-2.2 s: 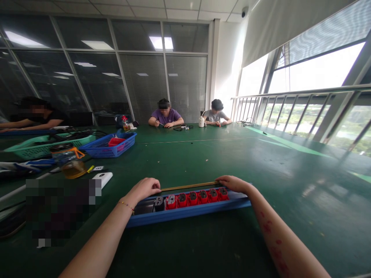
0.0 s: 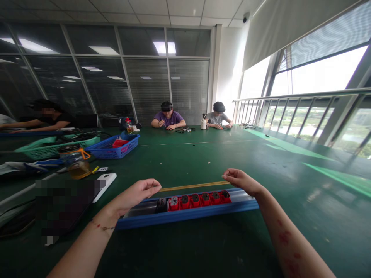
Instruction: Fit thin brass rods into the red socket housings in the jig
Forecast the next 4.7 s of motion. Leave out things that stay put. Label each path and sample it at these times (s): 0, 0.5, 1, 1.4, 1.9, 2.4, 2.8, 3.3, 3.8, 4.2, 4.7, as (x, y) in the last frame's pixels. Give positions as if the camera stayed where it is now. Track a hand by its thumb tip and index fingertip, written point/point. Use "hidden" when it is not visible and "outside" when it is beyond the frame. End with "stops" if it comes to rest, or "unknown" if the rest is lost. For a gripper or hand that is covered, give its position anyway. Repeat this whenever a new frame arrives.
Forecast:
thin brass rod: (193, 185) (192, 194) (191, 194) (191, 194) (190, 191) (184, 174) (189, 184) stops
thin brass rod: (193, 185) (192, 195) (191, 196) (191, 196) (187, 196) (187, 197) (188, 197) (200, 184) (199, 185) (194, 186) (192, 185)
thin brass rod: (193, 187) (192, 197) (191, 197) (191, 197) (187, 199) stops
left hand: (162, 188)/(162, 191) (161, 199)/(158, 200) (161, 199)/(159, 201) (161, 199)/(156, 205) (158, 189)/(158, 192) (154, 178)/(154, 180) (162, 189)/(162, 190) (162, 190)/(162, 191) (165, 186)/(162, 191) (165, 192)/(162, 191) (162, 189)/(160, 191)
right hand: (224, 177)/(224, 180) (224, 191)/(226, 191) (224, 190)/(224, 191) (223, 190)/(224, 190) (224, 189)/(223, 190) (225, 192)/(228, 192) (228, 193)/(231, 196) (233, 170)/(234, 177) (229, 174)/(230, 180) (222, 183)/(224, 184) (223, 179)/(221, 180)

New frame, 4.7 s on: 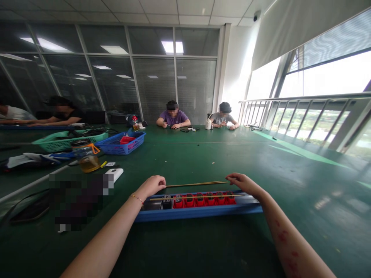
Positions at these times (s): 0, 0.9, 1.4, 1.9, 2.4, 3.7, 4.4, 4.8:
thin brass rod: (194, 184) (195, 184) (196, 183) (194, 184) (193, 184) (200, 187) (199, 192) (198, 192)
thin brass rod: (197, 185) (198, 185) (199, 185) (195, 185) (194, 185) (200, 189) (199, 194) (198, 194)
thin brass rod: (194, 198) (205, 185) (200, 185) (195, 185) (193, 186) (200, 190) (199, 195) (198, 196)
left hand: (167, 186)/(165, 188) (167, 187)/(165, 188) (171, 186)/(165, 188) (168, 188)/(166, 187) (164, 186)/(167, 188) (171, 185)/(169, 188) (172, 189)/(171, 194) (170, 190)/(167, 196)
right hand: (229, 180)/(226, 181) (241, 174)/(240, 181) (231, 179)/(232, 184) (224, 182)/(222, 183) (223, 181)/(219, 183) (227, 181)/(230, 185) (228, 188)/(229, 192) (228, 187)/(228, 193)

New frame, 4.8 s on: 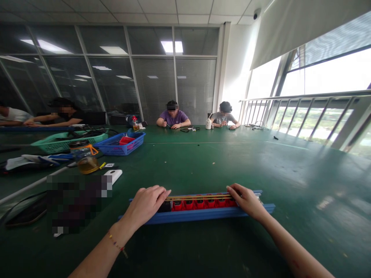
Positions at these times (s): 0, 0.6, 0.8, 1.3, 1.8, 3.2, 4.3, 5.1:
thin brass rod: (198, 195) (195, 193) (190, 186) (193, 183) stops
thin brass rod: (198, 196) (193, 197) (191, 198) (191, 198) (192, 197) (198, 186) (199, 185) (195, 185)
thin brass rod: (198, 198) (193, 199) (191, 200) (192, 200) (192, 200) (192, 200) (204, 186) (194, 187)
left hand: (169, 192)/(166, 199) (162, 193)/(162, 194) (153, 182)/(155, 180) (165, 181)/(164, 183) (165, 187)/(166, 188) stops
right hand: (229, 189)/(229, 195) (230, 188)/(230, 194) (235, 183)/(232, 187) (234, 188)/(237, 195) (235, 188)/(240, 197) (226, 180)/(224, 180) (237, 177)/(247, 186) (222, 184)/(215, 181)

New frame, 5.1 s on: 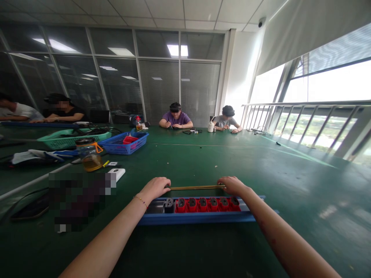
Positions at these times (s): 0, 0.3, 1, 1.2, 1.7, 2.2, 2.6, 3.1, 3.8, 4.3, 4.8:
thin brass rod: (197, 186) (196, 188) (203, 185) (204, 191) (203, 197) (202, 197) (198, 198) (195, 189) (186, 189) (198, 187) (200, 189)
thin brass rod: (197, 188) (195, 189) (203, 186) (204, 193) (202, 199) (201, 199) (196, 200) (194, 200) (193, 200) (194, 200) (206, 194)
thin brass rod: (197, 189) (195, 189) (203, 187) (204, 194) (202, 200) (201, 201) (196, 202) stops
left hand: (170, 189)/(170, 189) (169, 189)/(170, 189) (175, 186)/(177, 181) (175, 187)/(176, 187) (174, 195)/(173, 195) (173, 197)/(174, 199) (167, 197)/(165, 202) (157, 183)/(159, 180) (154, 184)/(153, 186) (169, 187)/(169, 189) (170, 188)/(169, 190)
right hand: (225, 188)/(218, 185) (225, 190)/(219, 188) (233, 188)/(229, 183) (235, 188)/(233, 192) (232, 195)/(234, 198) (233, 194)/(230, 197) (234, 192)/(233, 198) (235, 191)/(233, 196) (235, 193)/(238, 200) (238, 199)/(241, 206) (250, 185)/(251, 194)

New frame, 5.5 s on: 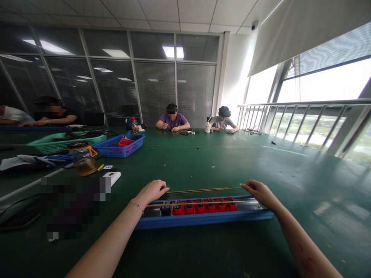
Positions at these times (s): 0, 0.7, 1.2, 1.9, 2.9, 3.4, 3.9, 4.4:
thin brass rod: (197, 190) (197, 190) (197, 189) (197, 190) (197, 190) (197, 190) (196, 190) (196, 178)
thin brass rod: (206, 192) (199, 191) (199, 190) (199, 191) (198, 190) (197, 191) (196, 191) (196, 184)
thin brass rod: (191, 203) (191, 203) (192, 204) (220, 184) (198, 192) (197, 192) (196, 193) (196, 185)
left hand: (170, 188)/(165, 193) (168, 192)/(166, 193) (168, 192)/(166, 193) (168, 190)/(165, 193) (168, 193)/(166, 193) (168, 193)/(166, 194) (163, 192)/(165, 193) (172, 183)/(172, 186)
right hand: (242, 186)/(246, 191) (231, 183)/(231, 184) (235, 198)/(239, 206) (256, 170)/(257, 177) (232, 187)/(226, 185) (229, 189)/(221, 182) (228, 190)/(221, 185) (222, 188)/(221, 172)

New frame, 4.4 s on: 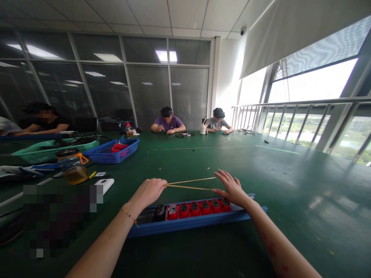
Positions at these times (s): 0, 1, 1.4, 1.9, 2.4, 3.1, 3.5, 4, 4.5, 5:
thin brass rod: (191, 181) (194, 198) (193, 202) (191, 202) (189, 203) (188, 188) (173, 187) (187, 189) (190, 192) (191, 192)
thin brass rod: (191, 187) (194, 199) (193, 203) (191, 203) (189, 204) (186, 204) (185, 204) (186, 203) (207, 183) (195, 191)
thin brass rod: (191, 188) (194, 201) (193, 205) (192, 206) (189, 207) stops
left hand: (166, 187)/(166, 190) (163, 200)/(161, 203) (159, 208)/(156, 206) (157, 209)/(156, 207) (157, 206)/(157, 206) (152, 178)/(153, 180) (138, 176)/(140, 177) (155, 191)/(156, 191) (158, 195)/(158, 196) (163, 194)/(159, 197)
right hand: (216, 189)/(215, 173) (229, 199)/(226, 197) (227, 200)/(227, 198) (226, 198)/(227, 198) (227, 199)/(225, 198) (227, 199)/(222, 196) (228, 202)/(229, 199) (228, 194)/(231, 198) (244, 170)/(247, 181) (227, 185)/(228, 186)

